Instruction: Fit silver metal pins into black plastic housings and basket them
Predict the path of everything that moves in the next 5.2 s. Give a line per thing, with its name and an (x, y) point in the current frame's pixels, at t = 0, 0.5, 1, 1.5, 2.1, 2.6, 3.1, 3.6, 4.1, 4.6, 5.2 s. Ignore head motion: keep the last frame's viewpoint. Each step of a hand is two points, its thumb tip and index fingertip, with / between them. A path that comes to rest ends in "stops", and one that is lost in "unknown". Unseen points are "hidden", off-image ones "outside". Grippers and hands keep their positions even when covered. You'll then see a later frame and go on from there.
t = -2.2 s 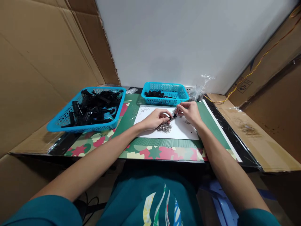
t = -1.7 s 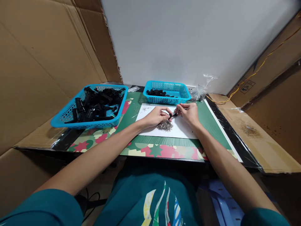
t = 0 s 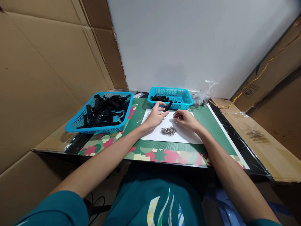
black plastic housing: (168, 106) (171, 112) (170, 115) (169, 111) (169, 112) (171, 109) (171, 110) (171, 110) (172, 112) (170, 114) (174, 119)
left hand: (169, 112)/(166, 107) (173, 112)/(172, 113) (175, 115)/(172, 119) (172, 111)/(169, 114) (172, 114)/(171, 116) (174, 117)/(172, 108) (175, 119)/(173, 110) (175, 120)/(173, 110) (174, 119)/(175, 116) (175, 117)/(175, 116) (173, 118)/(171, 116)
right hand: (175, 119)/(174, 119) (175, 115)/(175, 115) (173, 117)/(172, 117) (171, 115)/(171, 116) (172, 115)/(173, 117) (174, 116)/(173, 120) (173, 117)/(171, 118) (173, 118)/(171, 119) (171, 117)/(172, 120) (172, 113)/(173, 117) (179, 108)/(172, 108)

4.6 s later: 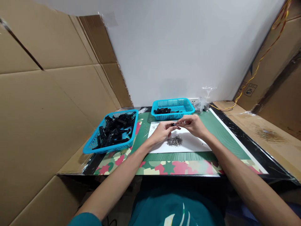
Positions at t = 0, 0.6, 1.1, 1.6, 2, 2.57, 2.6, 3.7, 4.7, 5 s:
black plastic housing: (174, 124) (180, 128) (181, 131) (178, 129) (179, 130) (175, 122) (176, 121) (172, 105) hidden hidden
left hand: (179, 126)/(180, 125) (178, 127)/(177, 125) (178, 132)/(179, 129) (178, 132)/(179, 131) (179, 132)/(179, 131) (175, 124)/(174, 122) (174, 124)/(174, 122) (175, 105)/(175, 104) (153, 103)/(153, 105) (135, 109)/(135, 112)
right hand: (175, 124)/(177, 126) (182, 117)/(176, 118) (177, 120)/(181, 121) (173, 123)/(179, 126) (176, 125)/(180, 127) (201, 106)/(198, 104) (202, 107)/(199, 104) (194, 118)/(193, 119) (191, 121)/(190, 121) (191, 122)/(190, 123)

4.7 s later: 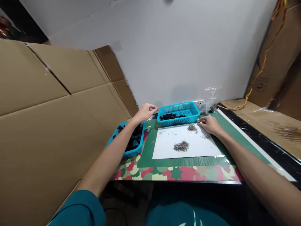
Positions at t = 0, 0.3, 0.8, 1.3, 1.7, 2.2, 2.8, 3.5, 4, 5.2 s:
black plastic housing: hidden hidden hidden hidden hidden hidden (126, 131) (190, 131) (188, 132) (186, 132)
left hand: (158, 109)/(158, 111) (142, 116)/(143, 120) (133, 126)/(134, 127) (134, 135)/(130, 136) (142, 141)/(139, 140) (140, 135)/(135, 137) (134, 124)/(132, 127) (188, 123)/(186, 130) (185, 126)/(184, 130) (188, 133)/(190, 131)
right hand: (199, 124)/(197, 123) (198, 124)/(198, 126) (201, 125)/(199, 126) (199, 127)/(201, 128) (200, 125)/(200, 127) (199, 128)/(201, 128) (194, 125)/(199, 126) (187, 124)/(189, 125) (184, 128)/(185, 129) (194, 131)/(198, 133)

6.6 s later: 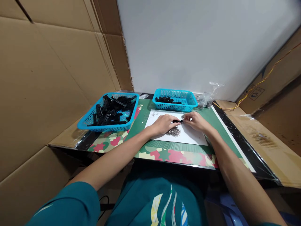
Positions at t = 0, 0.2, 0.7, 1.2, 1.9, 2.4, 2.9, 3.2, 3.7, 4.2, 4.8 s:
black plastic housing: (177, 121) (178, 121) (178, 123) (179, 122) (178, 122) (178, 121) (178, 122) (177, 121) (177, 121) (170, 112) (168, 110)
left hand: (181, 124)/(181, 122) (181, 124)/(181, 122) (181, 125)/(182, 124) (181, 125)/(182, 123) (181, 125)/(181, 123) (181, 125)/(181, 122) (181, 125)/(181, 122) (180, 124)/(181, 122) (180, 124)/(181, 122) (176, 112)/(177, 110) (176, 109)/(176, 109)
right hand: (184, 121)/(186, 124) (185, 121)/(185, 124) (185, 119)/(188, 123) (184, 120)/(187, 124) (184, 121)/(187, 124) (184, 119)/(190, 123) (185, 110)/(186, 114) (181, 112)/(186, 116) (181, 113)/(185, 118) (198, 110)/(195, 111) (193, 123)/(195, 124)

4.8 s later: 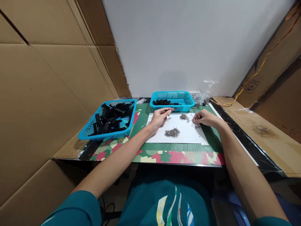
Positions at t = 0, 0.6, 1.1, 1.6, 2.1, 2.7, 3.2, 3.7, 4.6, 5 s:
black plastic housing: (166, 112) (168, 113) (168, 114) (168, 113) (168, 113) (169, 113) (169, 114) (169, 114) (173, 116) (173, 116)
left hand: (173, 110)/(174, 110) (176, 112)/(176, 111) (175, 113)/(176, 112) (175, 113)/(175, 112) (175, 113)/(176, 112) (175, 114)/(177, 113) (174, 114)/(176, 114) (174, 114)/(176, 114) (177, 119)/(180, 116) (176, 118)/(180, 116)
right hand: (192, 122)/(195, 123) (185, 119)/(189, 121) (181, 124)/(182, 125) (179, 124)/(180, 127) (184, 124)/(185, 126) (188, 125)/(187, 126) (183, 125)/(182, 127) (179, 128)/(179, 130) (182, 129)/(183, 132) (183, 129)/(185, 130)

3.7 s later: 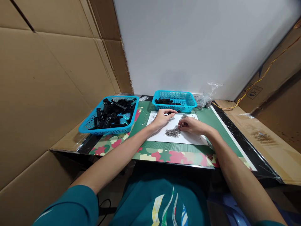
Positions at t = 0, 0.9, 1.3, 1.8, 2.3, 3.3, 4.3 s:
black plastic housing: (170, 113) (175, 115) (175, 116) (174, 115) (177, 117) (178, 115) (176, 107)
left hand: (176, 113)/(178, 114) (178, 119)/(182, 116) (178, 118)/(181, 116) (178, 118)/(181, 116) (179, 118)/(181, 119) (179, 113)/(177, 117) (179, 115)/(176, 103)
right hand: (180, 128)/(179, 130) (183, 130)/(184, 132) (183, 129)/(186, 131) (184, 131)/(185, 133) (182, 116)/(184, 119) (182, 115)/(179, 118) (180, 114)/(180, 116)

